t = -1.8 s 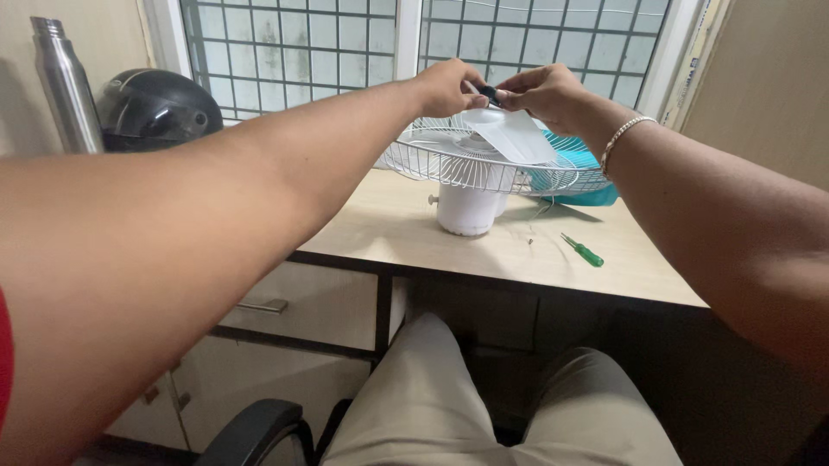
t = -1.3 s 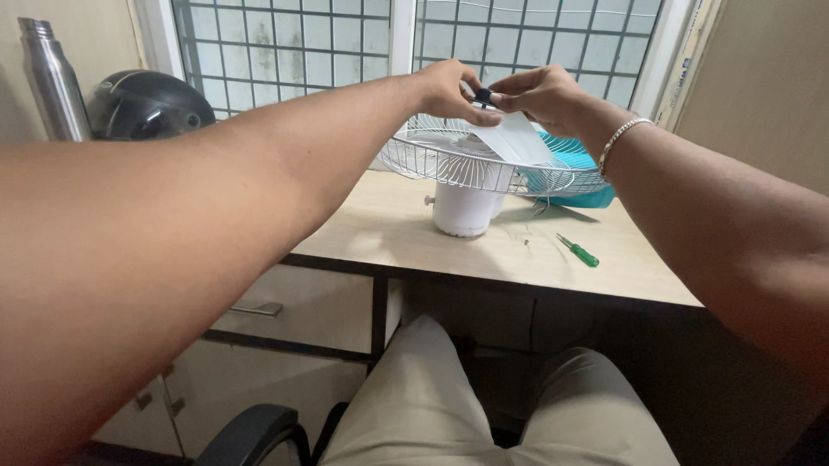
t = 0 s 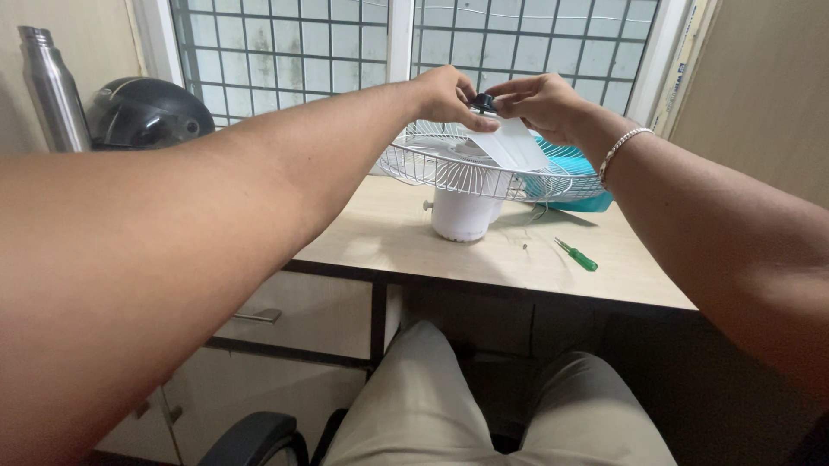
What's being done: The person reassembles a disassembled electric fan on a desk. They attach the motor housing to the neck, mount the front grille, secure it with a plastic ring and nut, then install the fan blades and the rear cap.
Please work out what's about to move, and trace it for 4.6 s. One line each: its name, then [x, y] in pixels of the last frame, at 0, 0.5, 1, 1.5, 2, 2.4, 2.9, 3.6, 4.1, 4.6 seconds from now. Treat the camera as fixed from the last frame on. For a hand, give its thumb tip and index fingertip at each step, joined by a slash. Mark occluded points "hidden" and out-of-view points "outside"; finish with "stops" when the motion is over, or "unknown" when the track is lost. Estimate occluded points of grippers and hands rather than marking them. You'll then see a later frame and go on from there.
right hand: [496, 111]/[487, 95] [492, 112]/[486, 95] [489, 109]/[483, 96] [488, 109]/[480, 94] [483, 101]/[485, 94] [491, 87]/[490, 78] [490, 105]/[484, 93] [478, 100]/[485, 91] stops

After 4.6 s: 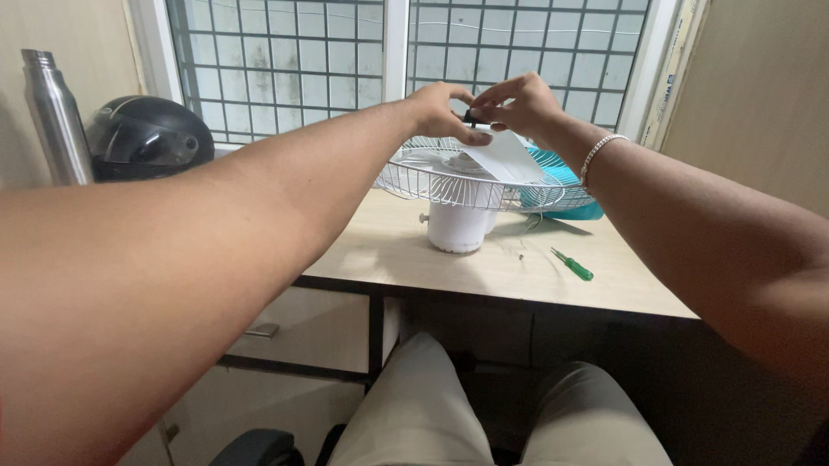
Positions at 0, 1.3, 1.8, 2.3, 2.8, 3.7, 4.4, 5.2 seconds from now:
left hand: [482, 147]/[472, 109] [481, 148]/[453, 124] [480, 147]/[453, 123] [480, 147]/[455, 120] [480, 148]/[457, 120] [482, 145]/[465, 109] [480, 146]/[461, 110] [481, 145]/[462, 118]
right hand: [476, 114]/[474, 107] [480, 111]/[498, 103] [486, 109]/[498, 113] [486, 103]/[495, 111] [483, 106]/[490, 111] [472, 125]/[493, 110] [469, 128]/[488, 109] [473, 124]/[489, 120]

